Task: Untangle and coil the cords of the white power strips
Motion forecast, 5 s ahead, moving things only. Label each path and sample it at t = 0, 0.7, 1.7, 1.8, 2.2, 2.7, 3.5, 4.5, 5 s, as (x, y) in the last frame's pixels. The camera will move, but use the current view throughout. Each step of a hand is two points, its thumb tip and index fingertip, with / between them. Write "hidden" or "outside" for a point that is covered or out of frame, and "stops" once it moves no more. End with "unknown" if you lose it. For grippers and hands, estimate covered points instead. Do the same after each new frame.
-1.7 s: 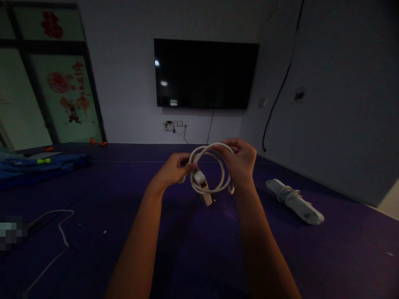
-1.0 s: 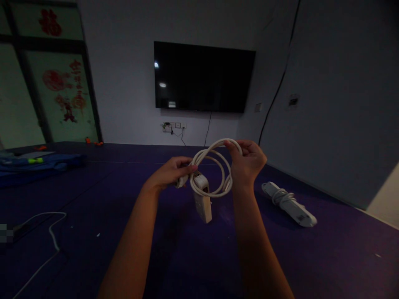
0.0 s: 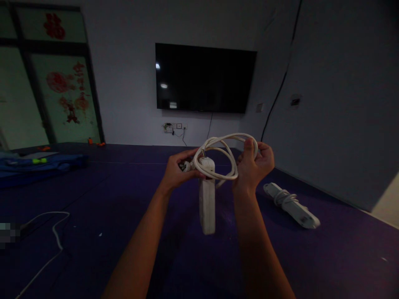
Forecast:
cream power strip with cream cord: (208, 193) (195, 187) (208, 194) (205, 193) (197, 189) (217, 198) (213, 199) (209, 200) (212, 211)
left hand: (206, 176)/(202, 150) (191, 147)/(195, 158) (197, 169)/(194, 172) (188, 166)/(186, 170) (172, 167)/(172, 167) (159, 167)/(160, 167) (175, 193)/(176, 185) (193, 197)/(192, 198) (169, 164)/(173, 162)
right hand: (251, 139)/(251, 148) (231, 142)/(235, 151) (253, 142)/(252, 153) (255, 142)/(254, 152) (260, 142)/(258, 152) (293, 148)/(284, 161) (289, 134)/(274, 151) (270, 135)/(260, 151) (255, 132)/(250, 147)

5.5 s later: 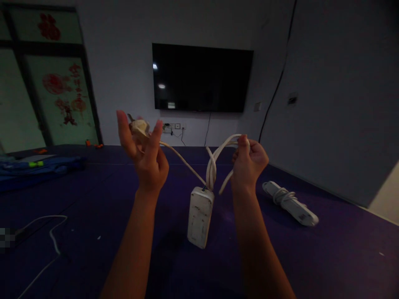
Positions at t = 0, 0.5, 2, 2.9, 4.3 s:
cream power strip with cream cord: (201, 214) (201, 215) (211, 193) (161, 166) (166, 172)
left hand: (171, 147)/(163, 125) (208, 160)/(177, 126) (220, 214)/(222, 181) (164, 163)/(175, 150) (167, 159)/(171, 165)
right hand: (245, 136)/(239, 147) (239, 137)/(234, 147) (278, 144)/(265, 152) (197, 155)/(198, 144) (175, 168)/(168, 171)

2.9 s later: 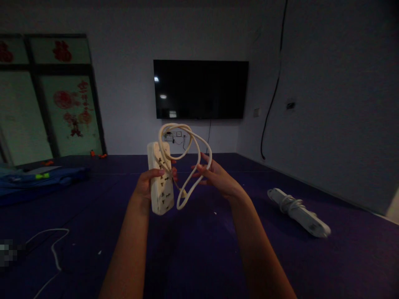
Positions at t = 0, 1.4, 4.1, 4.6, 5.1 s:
cream power strip with cream cord: (161, 177) (165, 183) (110, 218) (110, 217) (107, 218)
left hand: (164, 174)/(175, 161) (168, 169)/(172, 175) (113, 216)/(116, 205) (116, 213)/(111, 210) (119, 182)/(120, 187)
right hand: (196, 165)/(197, 154) (176, 178)/(169, 181) (194, 169)/(179, 178) (205, 163)/(187, 171) (224, 155)/(212, 162)

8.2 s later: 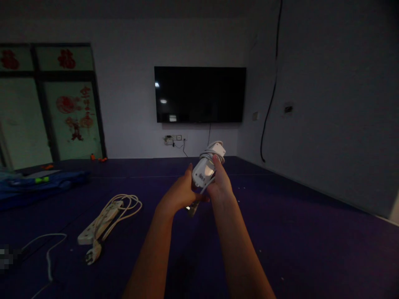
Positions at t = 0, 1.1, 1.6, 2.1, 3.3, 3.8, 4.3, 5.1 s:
white power strip with grey-white cord: (208, 164) (208, 140) (188, 174) (219, 144) (215, 167) (227, 154) (230, 168) (204, 144)
left hand: (208, 200)/(199, 167) (208, 175)/(205, 172) (159, 158)/(164, 166) (158, 165)/(156, 170) (150, 154)/(144, 175) (156, 151)/(147, 173) (123, 159)/(123, 168) (211, 168)/(205, 171)
right hand: (213, 156)/(209, 159) (198, 162)/(227, 137) (201, 185)/(195, 168) (232, 163)/(232, 148) (239, 175)/(232, 160) (231, 165)/(233, 153) (255, 171)/(247, 162) (210, 156)/(213, 142)

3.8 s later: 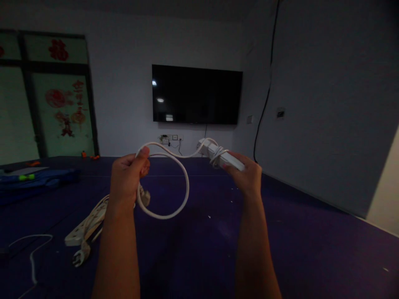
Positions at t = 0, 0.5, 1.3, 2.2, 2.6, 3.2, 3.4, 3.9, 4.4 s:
white power strip with grey-white cord: (221, 155) (225, 169) (200, 145) (203, 157) (221, 160) (225, 154) (225, 148) (217, 150) (211, 168)
left hand: (151, 150)/(141, 172) (117, 157)/(116, 167) (206, 168)/(199, 171) (130, 162)/(127, 170) (131, 158)/(130, 164) (142, 169)/(137, 178) (153, 179)/(146, 188) (172, 171)/(166, 175) (142, 148)/(144, 152)
right hand: (225, 166)/(227, 154) (248, 172)/(240, 163) (205, 157)/(209, 143) (224, 167)/(230, 152) (229, 164)/(229, 156) (247, 154)/(248, 153) (249, 149)/(249, 151) (235, 148)/(240, 149) (220, 160)/(222, 156)

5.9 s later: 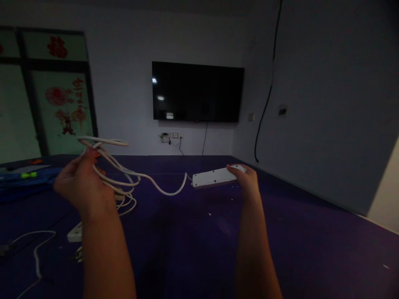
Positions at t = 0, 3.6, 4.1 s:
white power strip with grey-white cord: (216, 176) (207, 204) (209, 204)
left hand: (97, 151)/(93, 157) (164, 159)/(157, 162) (159, 157)/(154, 162)
right hand: (228, 167)/(230, 167) (187, 194)/(184, 185) (192, 174)/(192, 178)

